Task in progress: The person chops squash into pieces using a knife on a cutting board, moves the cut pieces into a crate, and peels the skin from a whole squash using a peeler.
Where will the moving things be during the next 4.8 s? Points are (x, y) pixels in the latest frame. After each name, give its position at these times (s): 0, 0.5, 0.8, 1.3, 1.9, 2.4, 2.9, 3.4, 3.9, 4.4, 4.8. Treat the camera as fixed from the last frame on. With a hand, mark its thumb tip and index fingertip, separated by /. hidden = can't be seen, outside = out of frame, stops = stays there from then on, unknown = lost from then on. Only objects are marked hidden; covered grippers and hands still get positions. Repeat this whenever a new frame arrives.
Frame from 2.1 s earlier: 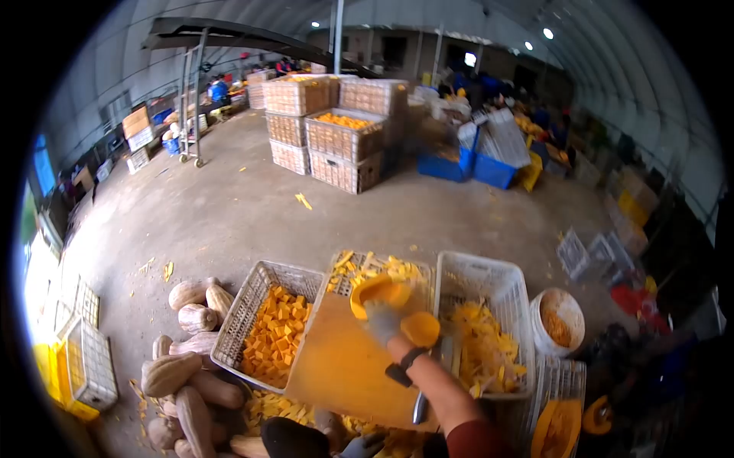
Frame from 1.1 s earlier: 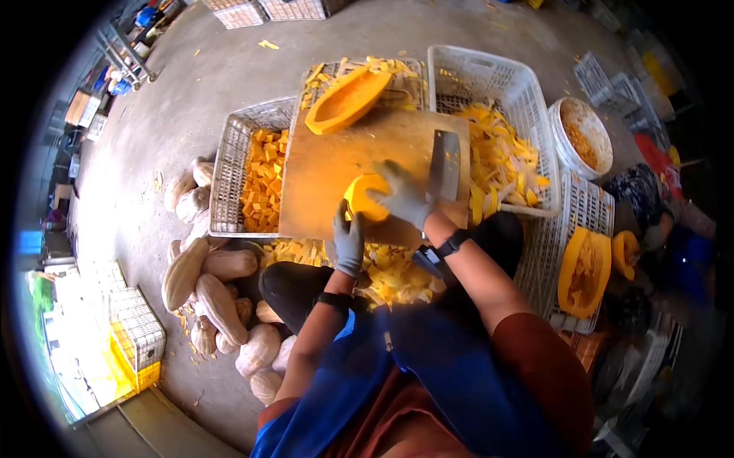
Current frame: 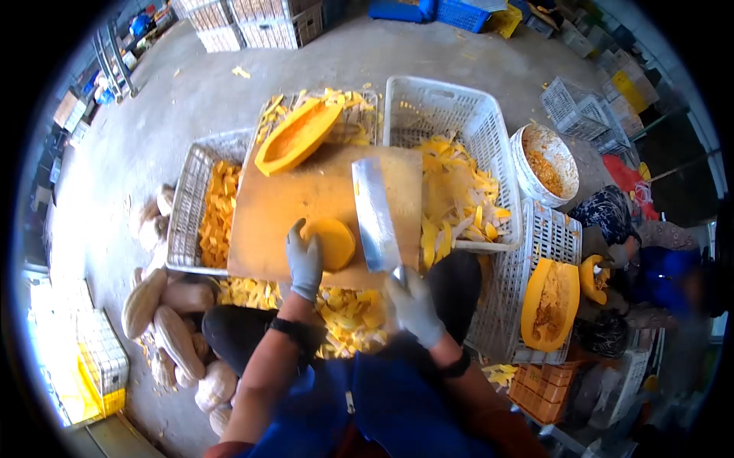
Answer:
steel cleaver knife: (376, 223) (421, 222) (444, 217) (355, 245) (346, 239) (329, 220) (336, 242) (335, 246) (328, 243) (348, 236) (319, 253)
left hand: (313, 232)/(302, 221) (353, 217)/(406, 225) (351, 272)/(355, 263) (314, 228)/(312, 218) (317, 228)/(314, 220) (316, 228)/(312, 220) (285, 232)/(291, 223) (313, 236)/(308, 230) (304, 229)/(304, 223) (295, 261)/(291, 250) (306, 244)/(297, 239)
right hand: (387, 280)/(388, 278) (445, 272)/(434, 277) (439, 274)/(438, 270) (368, 301)/(378, 285) (366, 297)/(373, 284) (351, 276)/(359, 267) (355, 298)/(367, 285) (352, 299)/(363, 285) (351, 289)/(361, 282) (368, 293)/(377, 279) (342, 307)/(352, 293)

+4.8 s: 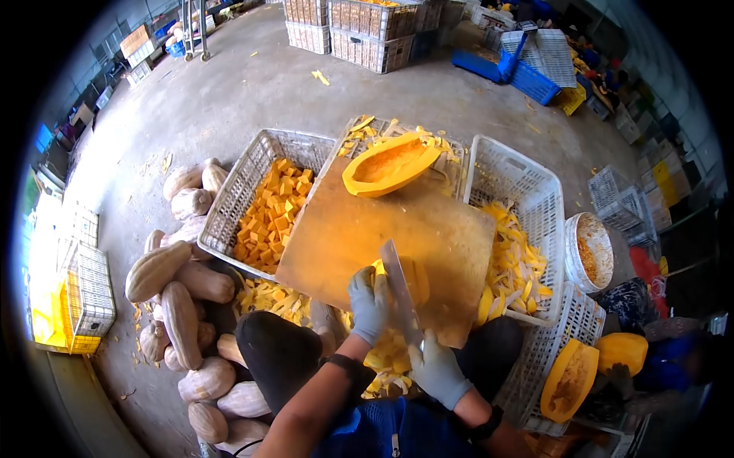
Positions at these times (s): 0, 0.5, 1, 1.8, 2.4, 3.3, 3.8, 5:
round peeled squash chunk: (400, 283) (401, 284) (404, 283) (405, 278) (390, 276) (394, 276) (388, 275) (377, 272)
steel cleaver knife: (401, 293) (375, 265) (440, 296) (427, 259) (425, 270) (393, 259) (401, 280) (346, 269)
left hand: (381, 279)/(370, 270) (380, 290)/(373, 277) (394, 276)/(382, 258) (422, 302)/(398, 257) (382, 268)/(363, 246) (390, 261)/(383, 251) (347, 263)/(349, 254) (346, 262)/(336, 249)
right hand: (410, 351)/(421, 339) (379, 332)/(390, 322) (439, 338)/(445, 336) (449, 292)/(452, 286) (445, 325)/(451, 314) (409, 302)/(417, 298) (421, 337)/(430, 327) (356, 314)/(363, 309)

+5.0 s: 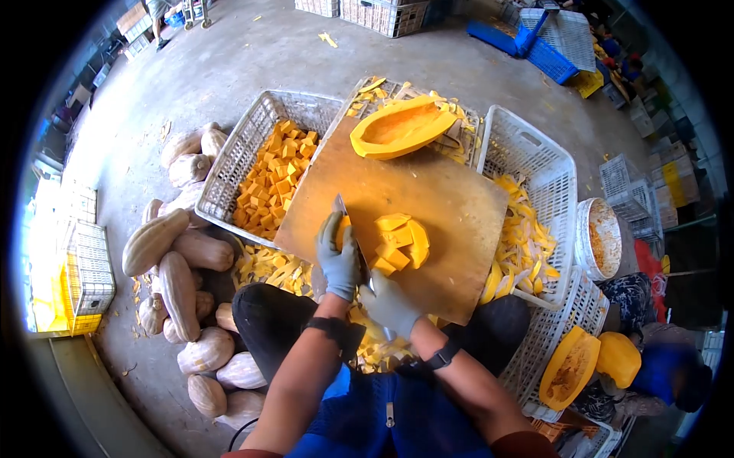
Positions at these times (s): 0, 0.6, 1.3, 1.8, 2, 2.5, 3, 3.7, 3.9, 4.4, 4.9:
round peeled squash chunk: (384, 242) (353, 234) (343, 232) (349, 230) (347, 217) hidden hidden hidden hidden hidden hidden
steel cleaver knife: (351, 237) (375, 236) (350, 233) (368, 200) (409, 200) (471, 243) (459, 256) (396, 232) (376, 218) (342, 197) (339, 195)
left hand: (352, 230)/(341, 216) (308, 212)/(308, 202) (339, 223)/(335, 212) (327, 218)/(328, 208) (367, 241)/(367, 222) (389, 249)/(398, 197) (434, 246)/(439, 224) (330, 235)/(330, 216) (322, 205)/(316, 185) (334, 227)/(309, 203) (311, 218)/(304, 202)
right hand: (361, 286)/(368, 280) (385, 289)/(395, 285) (357, 287)/(370, 281) (373, 258)/(385, 258) (405, 260)/(411, 258) (460, 303)/(463, 301) (449, 306)/(455, 302) (405, 290)/(412, 287) (385, 268)/(394, 267) (365, 255)/(374, 249) (360, 252)/(370, 248)

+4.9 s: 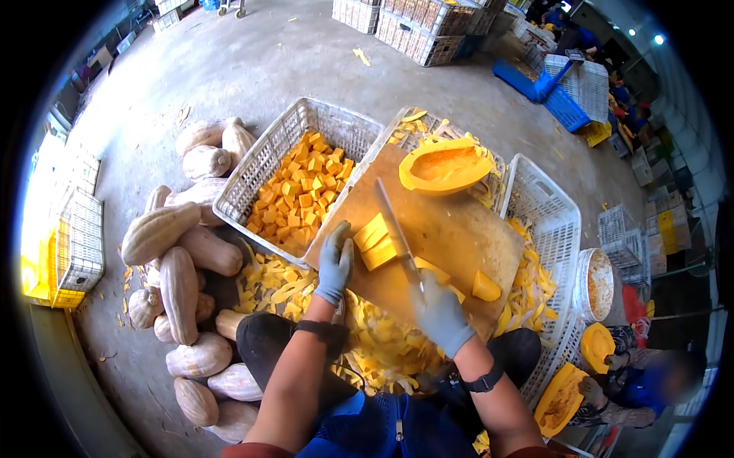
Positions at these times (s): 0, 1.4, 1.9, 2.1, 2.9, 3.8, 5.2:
steel cleaver knife: (397, 229) (482, 293) (431, 276) (417, 255) (397, 251) (401, 288) (427, 277)
left hand: (352, 243)/(347, 226) (408, 272)/(424, 239) (368, 272)/(382, 244) (368, 283)/(367, 250) (362, 267)/(356, 248) (301, 213)/(305, 207) (379, 272)/(365, 247)
right hand: (412, 287)/(419, 283) (472, 341)/(475, 341) (434, 331)/(441, 318) (425, 314)/(431, 298) (405, 298)/(412, 292) (409, 320)/(409, 310) (432, 328)/(438, 322)

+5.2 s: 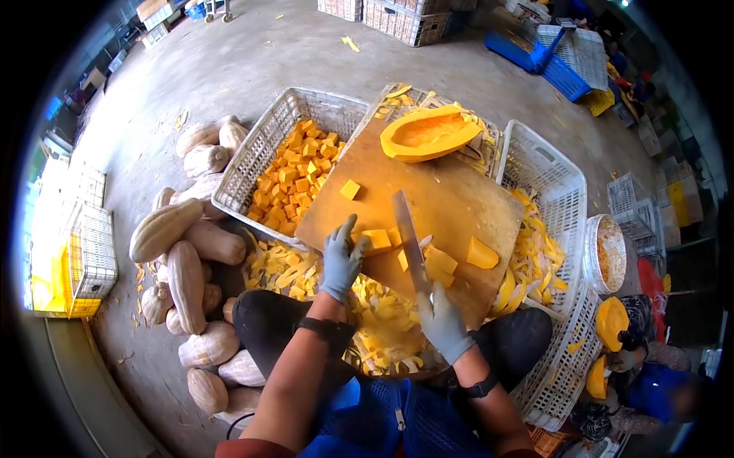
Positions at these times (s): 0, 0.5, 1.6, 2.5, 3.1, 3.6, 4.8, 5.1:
steel cleaver knife: (411, 243) (373, 237) (410, 220) (460, 247) (433, 250) (482, 247) (425, 217) (471, 245)
left hand: (365, 242)/(350, 218) (365, 259)/(355, 234) (384, 249)/(391, 225) (415, 277)/(428, 233) (422, 275)/(420, 236) (432, 276)/(435, 239) (395, 237)/(405, 219) (347, 180)/(350, 166)
right hand: (419, 296)/(427, 289) (388, 287)/(396, 282) (416, 285)/(423, 280) (452, 288)/(459, 283) (430, 298)/(437, 295) (471, 279)/(480, 278) (420, 266)/(425, 257) (463, 285)/(468, 276)

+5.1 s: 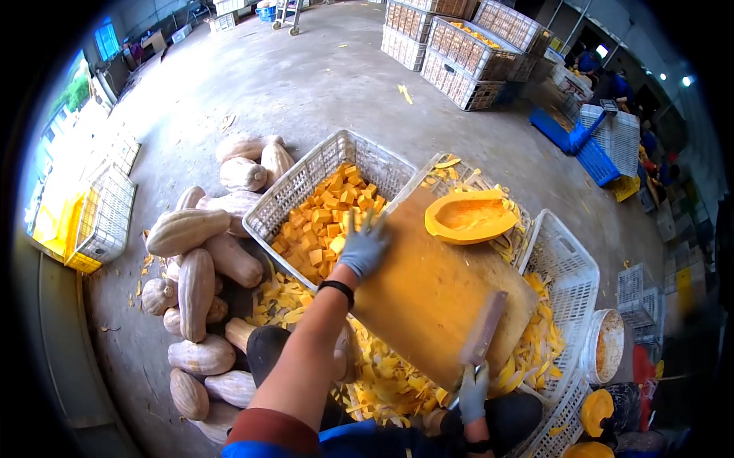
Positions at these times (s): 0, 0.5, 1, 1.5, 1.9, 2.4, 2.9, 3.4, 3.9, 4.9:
hollowed peeled squash half: (470, 218) (470, 215) (471, 222) (441, 308) (443, 318) (441, 314) (443, 314) (439, 314) (437, 314) hidden
steel cleaver knife: (484, 330) (485, 334) (486, 334) (484, 339) (497, 331) (489, 305) (482, 280) (477, 332) (454, 335) (473, 283)
left hand: (384, 246)/(389, 232) (469, 254)/(479, 227) (476, 254)/(468, 236) (422, 319)/(433, 313) (452, 301)/(447, 279) (459, 295)/(452, 267) (464, 297)/(456, 267) (459, 295)/(452, 266) (453, 287)/(451, 264) unknown
right hand: (468, 365)/(475, 358) (471, 366)/(472, 365) (473, 366)/(473, 367) (463, 378)/(478, 365) (478, 379)/(497, 359) (483, 348)/(488, 334) (475, 311)/(474, 314) (472, 369)/(473, 370) (435, 385)/(440, 377) (467, 318)/(472, 316)

